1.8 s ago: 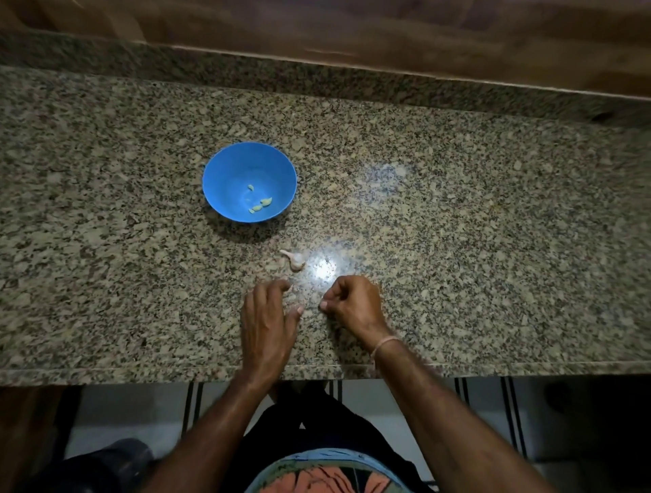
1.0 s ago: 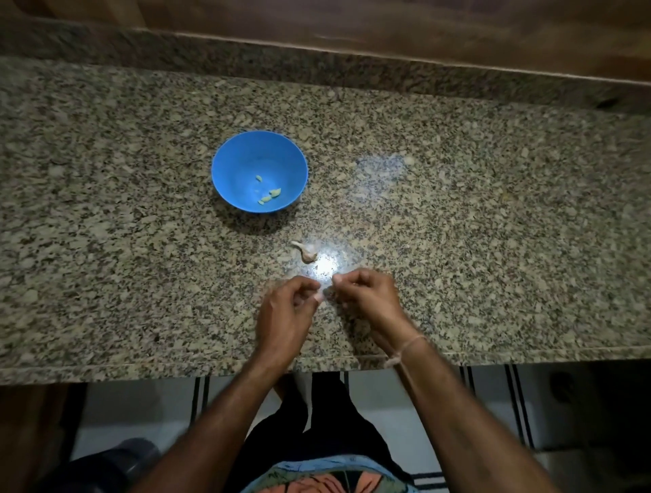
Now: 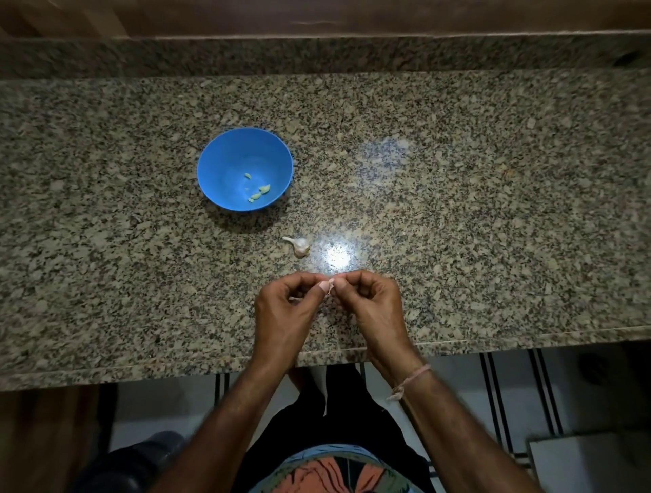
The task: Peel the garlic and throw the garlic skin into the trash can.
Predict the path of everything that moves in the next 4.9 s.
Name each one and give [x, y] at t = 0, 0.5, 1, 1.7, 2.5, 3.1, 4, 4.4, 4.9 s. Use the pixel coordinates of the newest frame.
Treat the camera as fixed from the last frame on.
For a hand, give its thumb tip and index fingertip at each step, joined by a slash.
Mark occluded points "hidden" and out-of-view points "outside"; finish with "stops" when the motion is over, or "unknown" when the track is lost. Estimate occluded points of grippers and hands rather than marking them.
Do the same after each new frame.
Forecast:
garlic clove: [331, 282] [325, 286] [316, 281] [324, 280] [322, 278] [321, 282] [325, 274] [324, 270] [315, 271]
left hand: [327, 283]/[328, 278] [319, 287]/[319, 281] [310, 275]/[304, 280] [319, 276]/[322, 293] [318, 278]/[329, 294] [314, 277]/[315, 290] [322, 277]/[319, 271] [321, 272]/[320, 270] [315, 269]/[316, 269]
right hand: [336, 281]/[335, 282] [331, 283]/[330, 292] [320, 283]/[318, 278] [330, 270]/[334, 288] [329, 272]/[331, 285] [328, 276]/[331, 280] [327, 267]/[326, 279] [327, 267]/[326, 271] [319, 269]/[318, 268]

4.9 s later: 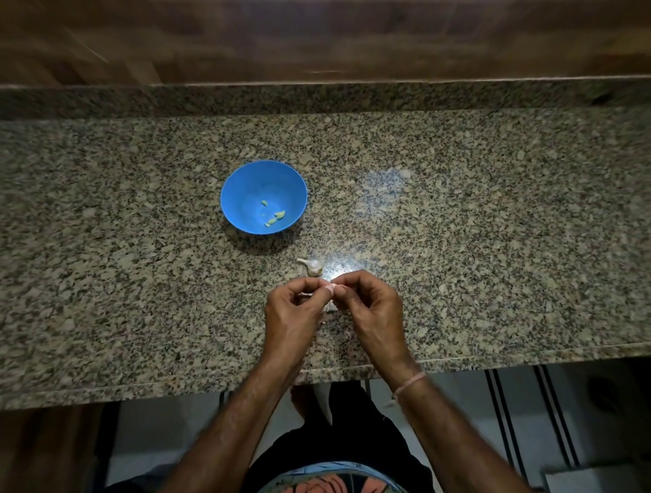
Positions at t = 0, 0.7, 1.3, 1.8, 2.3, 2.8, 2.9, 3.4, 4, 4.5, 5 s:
garlic clove: [332, 288] [350, 282] [354, 273] [346, 285] [349, 287] [358, 282] [359, 281] [357, 281] [351, 290] stops
left hand: [331, 286]/[332, 286] [336, 285]/[343, 289] [334, 285]/[333, 282] [341, 284]/[339, 282] [343, 286]/[340, 288] [341, 293]/[344, 296] [339, 295]/[342, 290] [349, 280]/[353, 288] [342, 286]/[345, 302] [341, 289]/[345, 299] [342, 286]/[350, 303]
right hand: [335, 286]/[334, 285] [355, 279]/[350, 276] [354, 276]/[347, 273] [350, 291]/[349, 289] [354, 290]/[352, 288] [359, 284]/[352, 286] [359, 282]/[354, 288] [357, 275]/[362, 290] [351, 287]/[356, 301] [350, 292]/[353, 299] [353, 288]/[356, 300]

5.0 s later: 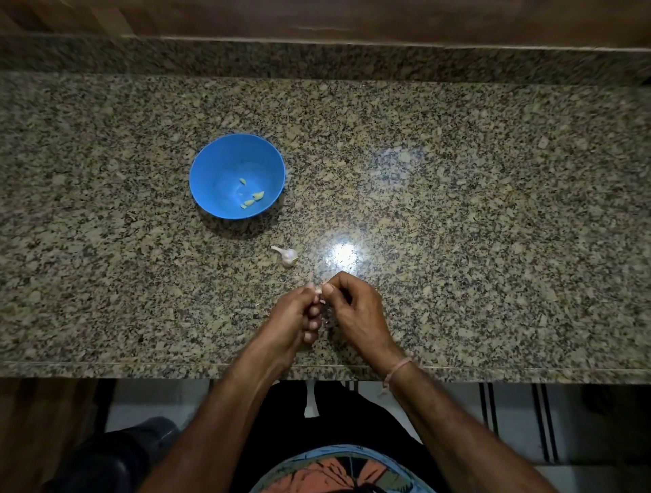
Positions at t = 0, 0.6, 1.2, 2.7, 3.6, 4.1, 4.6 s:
garlic clove: [318, 292] [314, 289] [301, 288] hidden [260, 284] stops
papery garlic skin scraps: hidden hidden [313, 292] [312, 303] [304, 308] [294, 315] [296, 317]
left hand: [314, 282]/[319, 302] [307, 280]/[312, 286] [297, 286]/[301, 283] [299, 303]/[290, 285] [304, 301]/[303, 306] [293, 312]/[289, 314] [298, 312]/[292, 317]
right hand: [325, 285]/[327, 299] [318, 288]/[319, 295] [322, 286]/[320, 289] [347, 300]/[347, 284] [337, 307]/[335, 281] [322, 304]/[315, 278] [321, 295]/[315, 293]

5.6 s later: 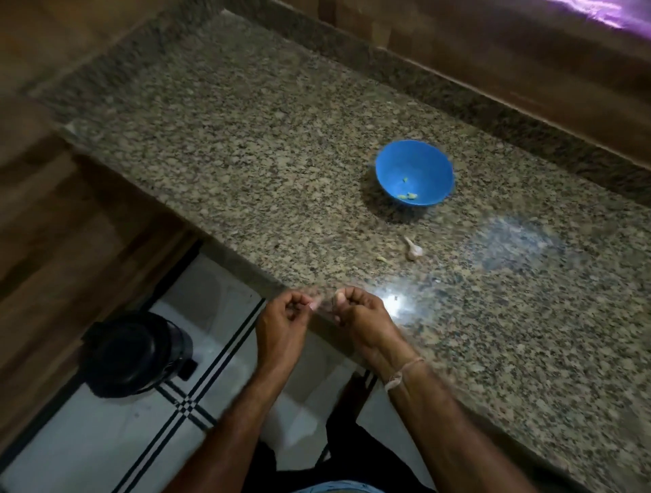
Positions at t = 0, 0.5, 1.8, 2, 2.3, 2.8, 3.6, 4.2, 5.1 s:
garlic clove: [382, 258] hidden hidden hidden hidden hidden hidden [378, 260] [398, 186]
papery garlic skin scraps: [315, 303] [35, 376] hidden hidden hidden hidden hidden hidden hidden
left hand: [315, 303]/[312, 305] [42, 371]/[32, 377] [116, 366]/[116, 363] [113, 362]/[118, 361] [101, 349]/[112, 345] [50, 351]/[57, 347] [286, 319]/[289, 300] [385, 266]/[387, 254] [412, 180]/[414, 173]
right hand: [332, 299]/[332, 302] [82, 365]/[66, 369] [129, 349]/[126, 350] [123, 348]/[120, 348] [116, 359]/[114, 353] [76, 344]/[79, 340] [314, 334]/[313, 317] [415, 288]/[436, 269] [418, 277]/[445, 250]

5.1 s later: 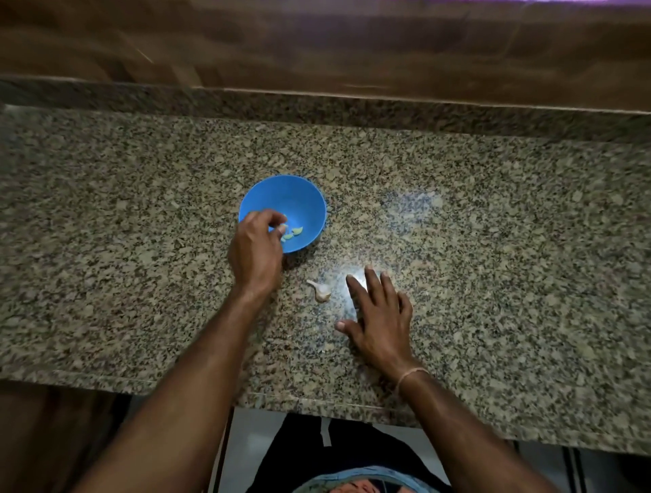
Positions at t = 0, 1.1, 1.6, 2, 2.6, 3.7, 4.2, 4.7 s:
small garlic bulb with stem: [321, 292] [344, 296] [349, 294] [349, 299] [339, 309] [313, 289] stops
garlic clove: [280, 228] [288, 217] stops
garlic clove: hidden hidden hidden hidden [359, 302] [347, 322] [344, 323] [344, 316]
left hand: [281, 227]/[280, 219] [344, 295]/[349, 282] [347, 294]/[352, 281] [347, 298]/[352, 288] [345, 308]/[342, 296] [325, 334]/[314, 315] stops
right hand: [337, 316]/[351, 274] [344, 293]/[351, 290] [355, 299]/[357, 285] [355, 299]/[355, 298] [365, 298]/[362, 303] [352, 315]/[352, 319] [346, 311]/[351, 317] [344, 309]/[351, 317]

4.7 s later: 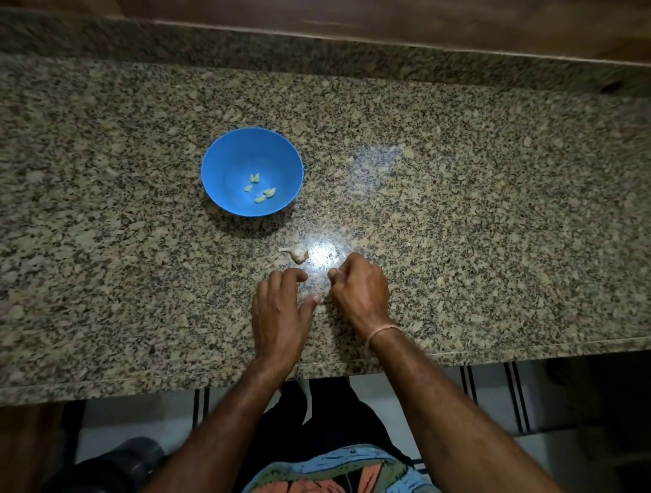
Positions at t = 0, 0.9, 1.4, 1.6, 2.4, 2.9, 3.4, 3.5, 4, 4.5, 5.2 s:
garlic clove: [333, 276] [325, 276] [330, 274] [327, 277] [323, 282] [340, 272] [332, 284] [327, 284] [322, 292] [344, 278] [345, 290]
left hand: [317, 297]/[306, 279] [321, 276]/[325, 276] [327, 277]/[327, 274] [324, 278]/[324, 276] [318, 282]/[321, 285] [310, 288]/[312, 284] [327, 279]/[324, 278] [325, 281]/[322, 281] [316, 288]/[315, 288] [320, 292]/[320, 297] [340, 290]/[341, 287]
right hand: [332, 269]/[340, 276] [330, 274]/[329, 276] [335, 273]/[332, 273] [332, 280]/[331, 278] [325, 283]/[324, 277] [339, 279]/[338, 269] [337, 285]/[332, 282] [331, 287]/[330, 283] [326, 293]/[323, 287] [347, 285]/[342, 277] [350, 285]/[349, 286]

